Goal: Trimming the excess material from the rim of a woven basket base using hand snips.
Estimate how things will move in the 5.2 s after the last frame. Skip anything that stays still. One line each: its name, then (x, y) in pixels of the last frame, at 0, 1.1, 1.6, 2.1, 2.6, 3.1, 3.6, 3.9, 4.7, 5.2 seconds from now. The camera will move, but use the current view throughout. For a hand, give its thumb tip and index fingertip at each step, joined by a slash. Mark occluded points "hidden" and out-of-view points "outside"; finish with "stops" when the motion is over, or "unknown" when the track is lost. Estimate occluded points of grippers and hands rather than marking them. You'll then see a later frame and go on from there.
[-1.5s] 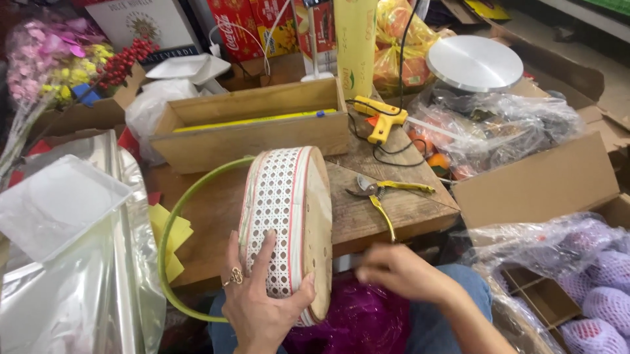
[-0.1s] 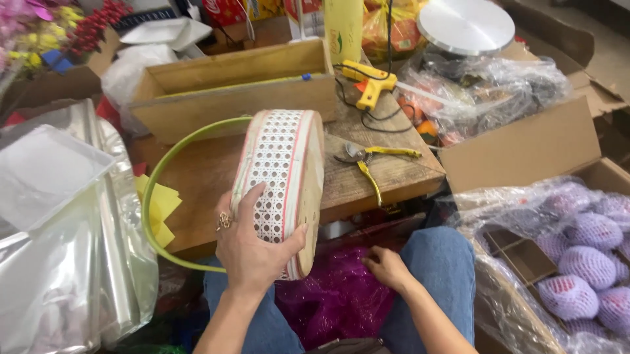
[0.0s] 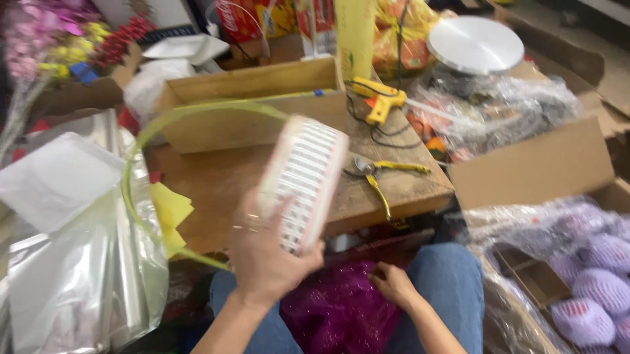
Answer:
white woven basket with green handle: (295, 184) (274, 184) (272, 182) (272, 184) (292, 176) (289, 175) (289, 181) (291, 182) (291, 181) (293, 189)
yellow-handled hand snips: (374, 173) (374, 173) (374, 173) (377, 176) (367, 276) (335, 253) (342, 240) (349, 247) (344, 235) (360, 253)
left hand: (317, 245)/(289, 198) (278, 222)/(273, 220) (283, 211)/(275, 203) (245, 234)/(240, 230) (281, 224)/(272, 223) (274, 222)/(261, 213) (291, 238)/(280, 230) (294, 240)/(276, 222) (293, 239)/(279, 225) (280, 246)/(275, 235)
right hand: (369, 276)/(373, 275) (371, 275)/(371, 277) (370, 228)/(377, 214) (373, 191)/(395, 183) (355, 292)/(353, 260) (324, 274)/(335, 239) (326, 255)/(342, 221) (335, 265)/(336, 237) (333, 250)/(336, 231) (345, 267)/(348, 240)

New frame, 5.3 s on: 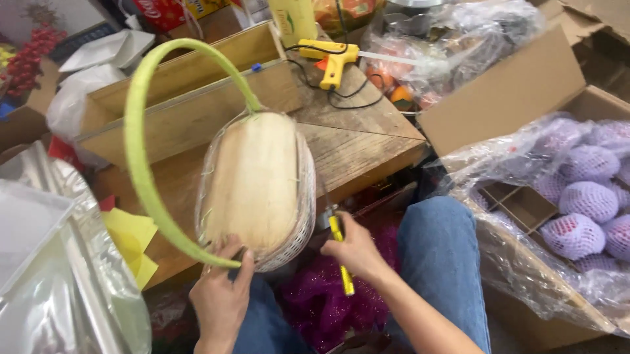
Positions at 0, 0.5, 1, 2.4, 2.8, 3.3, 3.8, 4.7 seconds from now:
yellow-handled hand snips: (336, 229) (322, 222) (324, 226) (336, 217) (329, 228) (330, 216) stops
left hand: (249, 255)/(243, 242) (251, 264)/(246, 253) (250, 263)/(245, 252) (245, 262)/(245, 251) (248, 267)/(244, 254) (250, 269)/(247, 256) (252, 270)/(250, 257) (246, 274)/(244, 259)
right hand: (324, 249)/(330, 217) (316, 241)/(319, 219) (315, 248)/(317, 223) (323, 234)/(325, 220) (318, 251)/(317, 229) (319, 239)/(321, 223) (314, 234)/(315, 214) (318, 235)/(322, 216)

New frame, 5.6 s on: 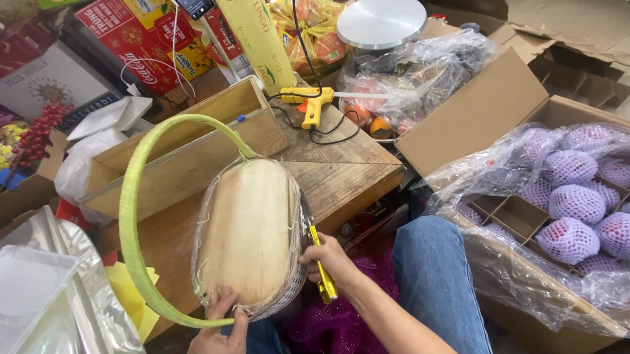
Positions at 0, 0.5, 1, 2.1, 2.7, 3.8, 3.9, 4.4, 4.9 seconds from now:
white woven basket with green handle: (250, 236) (248, 235) (250, 235) (248, 236) (202, 272) (208, 251) (209, 249) (224, 240) (216, 258)
yellow-handled hand snips: (315, 239) (322, 240) (321, 237) (353, 249) (366, 215) (360, 267) (358, 268) (355, 260) (300, 243)
left hand: (244, 311)/(240, 295) (242, 315)/(236, 295) (241, 316)/(237, 295) (244, 317)/(237, 295) (263, 217)/(255, 236) (132, 194)/(157, 194) (134, 194)/(159, 193) (191, 170)/(205, 169) (192, 212)/(210, 199)
right hand: (303, 262)/(308, 248) (312, 260)/(317, 242) (313, 256)/(321, 242) (340, 270)/(334, 246) (349, 239)/(357, 201) (350, 286)/(350, 273) (348, 289)/(349, 270) (347, 274)/(339, 241) (306, 264)/(285, 223)

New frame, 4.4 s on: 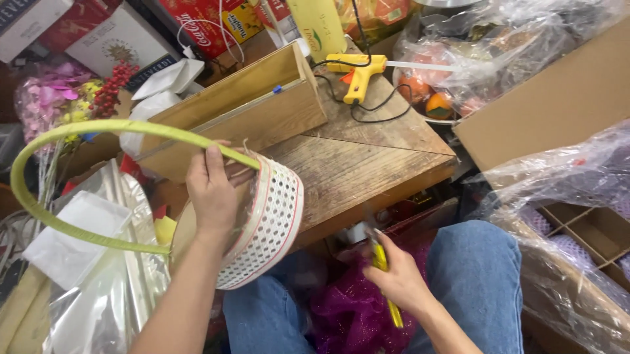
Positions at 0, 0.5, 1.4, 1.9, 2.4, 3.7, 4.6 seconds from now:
white woven basket with green handle: (241, 221) (228, 241) (228, 208) (261, 192) (252, 214) (260, 225) (261, 227)
yellow-handled hand snips: (379, 258) (319, 234) hidden hidden (382, 252) (342, 267) (354, 259)
left hand: (212, 148)/(228, 148) (207, 193)/(228, 181) (231, 196)/(252, 193) (241, 166)/(250, 161) (269, 154)/(264, 145) (248, 277)/(257, 267) (255, 281)/(257, 283)
right hand: (367, 271)/(365, 233) (322, 257)/(307, 210) unknown

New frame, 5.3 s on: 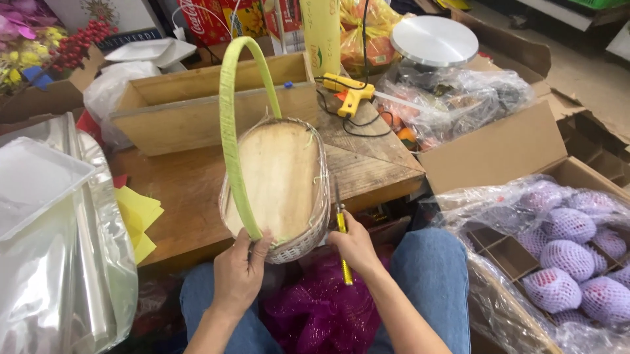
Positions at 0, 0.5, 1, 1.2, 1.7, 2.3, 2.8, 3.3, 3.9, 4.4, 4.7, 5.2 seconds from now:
white woven basket with green handle: (276, 187) (276, 188) (274, 189) (274, 189) (249, 183) (283, 166) (280, 165) (266, 151) (241, 141) (230, 140) (214, 137) (210, 138)
yellow-handled hand snips: (342, 224) (361, 217) (348, 208) (363, 215) (362, 202) (350, 238) (344, 210) (331, 212) (309, 199) (303, 205) (312, 183) (276, 179)
left hand: (268, 241)/(266, 233) (268, 241)/(266, 234) (268, 236)/(259, 237) (266, 235)/(261, 229) (208, 216)/(209, 215) (303, 128)/(305, 150) (292, 127)/(291, 158) (264, 124)/(276, 142) (228, 129)/(238, 135) (212, 135)/(221, 139) (180, 140)/(193, 141) (179, 145)/(191, 147)
right hand: (332, 241)/(330, 223) (346, 232)/(343, 220) (339, 218)/(332, 218) (347, 237)/(343, 233) (347, 218)/(348, 188) (335, 248)/(359, 204) (339, 225)/(356, 183) (324, 210)/(334, 193) (304, 211)/(315, 183) (288, 204)/(292, 181) (299, 197)/(317, 161) (271, 192)/(287, 166)

